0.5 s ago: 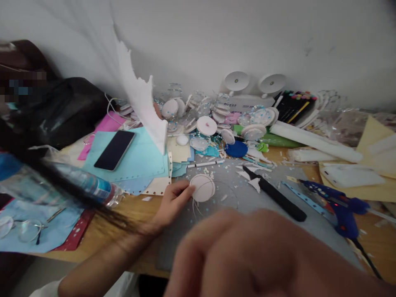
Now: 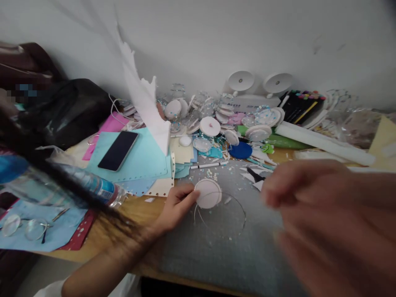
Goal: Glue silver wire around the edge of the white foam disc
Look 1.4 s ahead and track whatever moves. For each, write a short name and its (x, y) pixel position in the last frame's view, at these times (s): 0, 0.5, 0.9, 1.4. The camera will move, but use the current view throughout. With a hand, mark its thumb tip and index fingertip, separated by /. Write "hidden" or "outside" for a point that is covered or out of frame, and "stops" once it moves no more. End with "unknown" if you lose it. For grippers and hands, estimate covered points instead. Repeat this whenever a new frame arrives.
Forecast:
white foam disc: (208, 193) (220, 214) (223, 214) (223, 212)
thin silver wire: (228, 196) (205, 228) (211, 238) (210, 228)
left hand: (201, 191)/(193, 206) (207, 202)/(204, 215) (208, 205)/(209, 207) (206, 203)/(208, 206)
right hand: (265, 222)/(268, 194) (222, 205)/(222, 212) (224, 203)/(224, 211) (224, 203)/(224, 209)

